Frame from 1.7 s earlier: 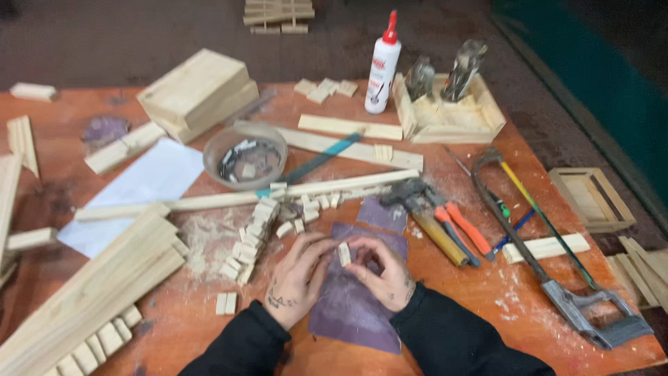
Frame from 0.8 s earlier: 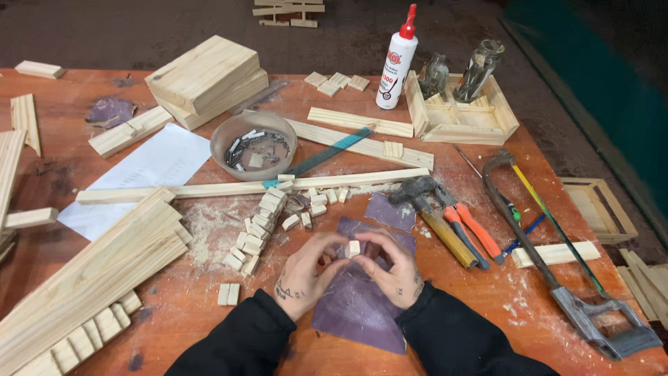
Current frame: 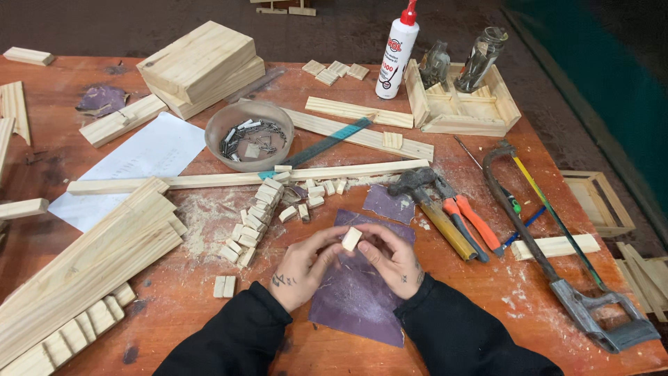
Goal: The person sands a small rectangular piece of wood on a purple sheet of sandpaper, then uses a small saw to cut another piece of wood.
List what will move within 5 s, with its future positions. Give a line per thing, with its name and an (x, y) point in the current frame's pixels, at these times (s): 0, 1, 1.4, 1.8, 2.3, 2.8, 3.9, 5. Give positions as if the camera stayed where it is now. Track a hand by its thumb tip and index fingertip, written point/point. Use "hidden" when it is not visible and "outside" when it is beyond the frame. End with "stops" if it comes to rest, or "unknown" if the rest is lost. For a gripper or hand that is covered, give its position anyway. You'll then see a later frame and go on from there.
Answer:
left hand: (339, 248)/(350, 228) (339, 243)/(343, 226) (346, 251)/(344, 237) (341, 247)/(345, 240) (341, 242)/(346, 232) (345, 249)/(340, 237) (341, 246)/(334, 248) (327, 237)/(335, 237)

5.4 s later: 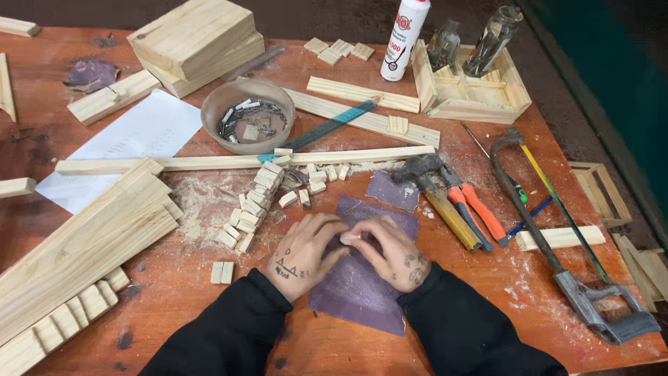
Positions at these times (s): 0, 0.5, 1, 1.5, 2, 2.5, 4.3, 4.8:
small rectangular wood block: (350, 238) (358, 235) (352, 242) (366, 232) (349, 249) (366, 226) (378, 218) (356, 224)
left hand: (346, 248)/(347, 228) (342, 258)/(341, 242) (355, 280)/(338, 250) (353, 291)/(350, 224) (351, 290)/(347, 218) (351, 292)/(344, 213) (346, 295)/(338, 218) (351, 290)/(342, 213)
right hand: (356, 242)/(351, 230) (369, 236)/(354, 231) (348, 251)/(348, 236) (362, 242)/(362, 228) (343, 261)/(346, 256) (362, 231)/(370, 223) (370, 226)/(361, 240) (350, 243)/(350, 232)

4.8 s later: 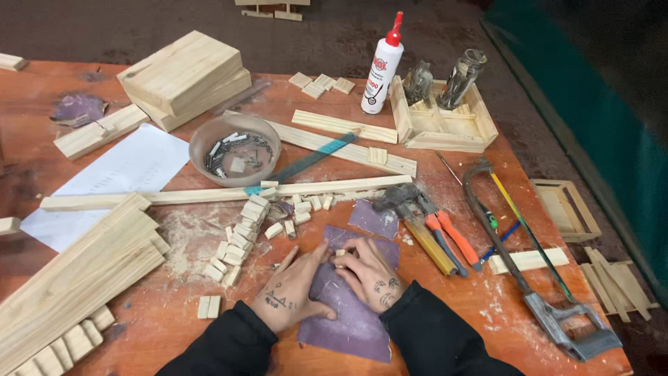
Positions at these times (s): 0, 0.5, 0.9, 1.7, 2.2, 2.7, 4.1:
small rectangular wood block: (341, 253) (348, 260) (354, 253) (360, 250) (362, 256) (337, 273) (329, 286)
right hand: (336, 272)/(336, 261) (336, 272)/(343, 273) (342, 261)/(348, 260) (371, 246)/(363, 241) (375, 250)/(361, 245) (331, 282)/(338, 266) (333, 266)/(337, 269)

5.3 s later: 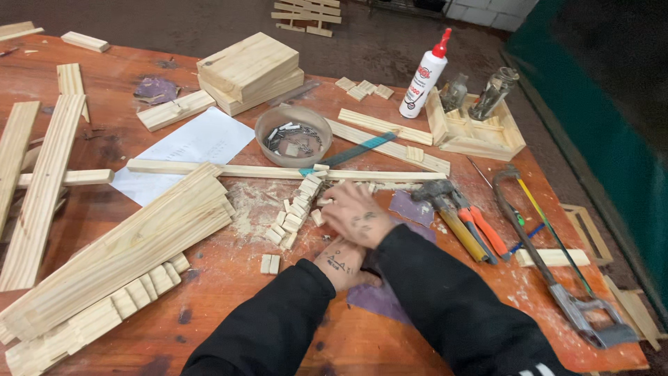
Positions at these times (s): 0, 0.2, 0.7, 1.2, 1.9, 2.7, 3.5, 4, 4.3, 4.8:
hacksaw with grey handle: (551, 263) (551, 263) (551, 263) (562, 320) outside outside (642, 318) (653, 312) (662, 311) (655, 304)
short flat wood strip: (552, 258) (552, 258) (552, 258) (552, 258) (510, 272) (552, 307) (561, 307) (554, 312) (560, 308) (563, 304)
left hand: (381, 284)/(376, 241) (380, 287)/(375, 241) (358, 313)/(359, 275) (349, 329)/(354, 325) (496, 290)/(499, 272) (552, 325)/(546, 301) (580, 323)/(569, 300) (570, 323)/(562, 305) (579, 320)/(567, 304) (591, 316)/(570, 303)
right hand: (326, 220)/(328, 216) (382, 241)/(376, 233) outside/(648, 358) outside outside outside outside outside outside outside

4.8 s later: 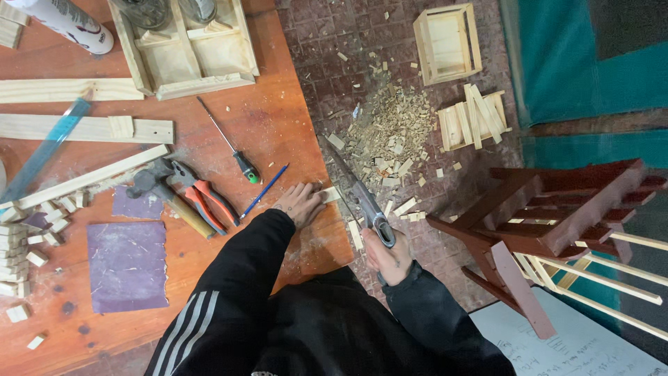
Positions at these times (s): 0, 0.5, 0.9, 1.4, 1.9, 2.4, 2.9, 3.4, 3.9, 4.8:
hacksaw with grey handle: (358, 196) (360, 195) (359, 197) (354, 184) (351, 178) (339, 170) (336, 167) (333, 169) (344, 170) (338, 176)
left hand: (327, 206)/(317, 198) (328, 204)/(318, 200) (326, 203)/(317, 201) (324, 200)/(317, 200) (321, 199)/(314, 201) (324, 204)/(319, 202) (323, 196)/(317, 198) (327, 183)/(320, 187) (329, 189)/(322, 192) (325, 189)/(319, 190)
right hand: (363, 229)/(374, 259) (364, 228)/(376, 256) (364, 235)/(376, 265) (362, 206)/(375, 236) (355, 206)/(364, 225) (336, 185)/(339, 189) (332, 179)/(344, 197) (328, 183)/(338, 201) (346, 191)/(360, 217) (336, 192)/(344, 211)

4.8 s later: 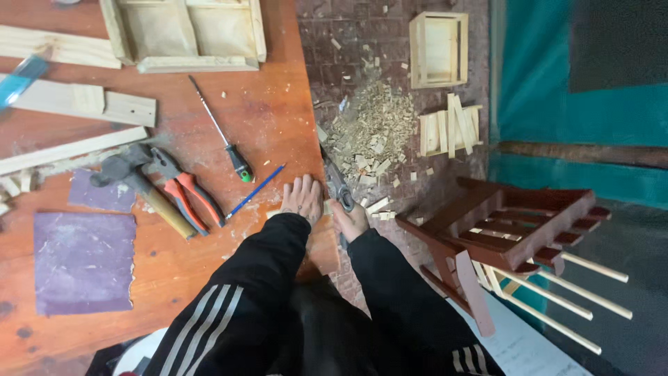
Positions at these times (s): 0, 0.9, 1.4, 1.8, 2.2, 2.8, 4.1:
hacksaw with grey handle: (336, 183) (348, 185) (348, 192) (342, 186) (348, 205) (355, 193) (415, 240)
short flat wood strip: (303, 211) (303, 205) (305, 207) (304, 209) (304, 215) (303, 206) (298, 270)
left hand: (321, 194)/(314, 194) (317, 178)/(307, 186) (315, 177)/(307, 186) (316, 178)/(307, 186) (312, 184)/(306, 182) (323, 184)/(310, 185) (327, 268)/(321, 264)
right hand: (333, 199)/(339, 220) (344, 215)/(356, 240) (367, 246)/(357, 258) (340, 207)/(346, 227) (348, 232)/(347, 244) (347, 215)/(350, 239) (421, 270)/(426, 298)

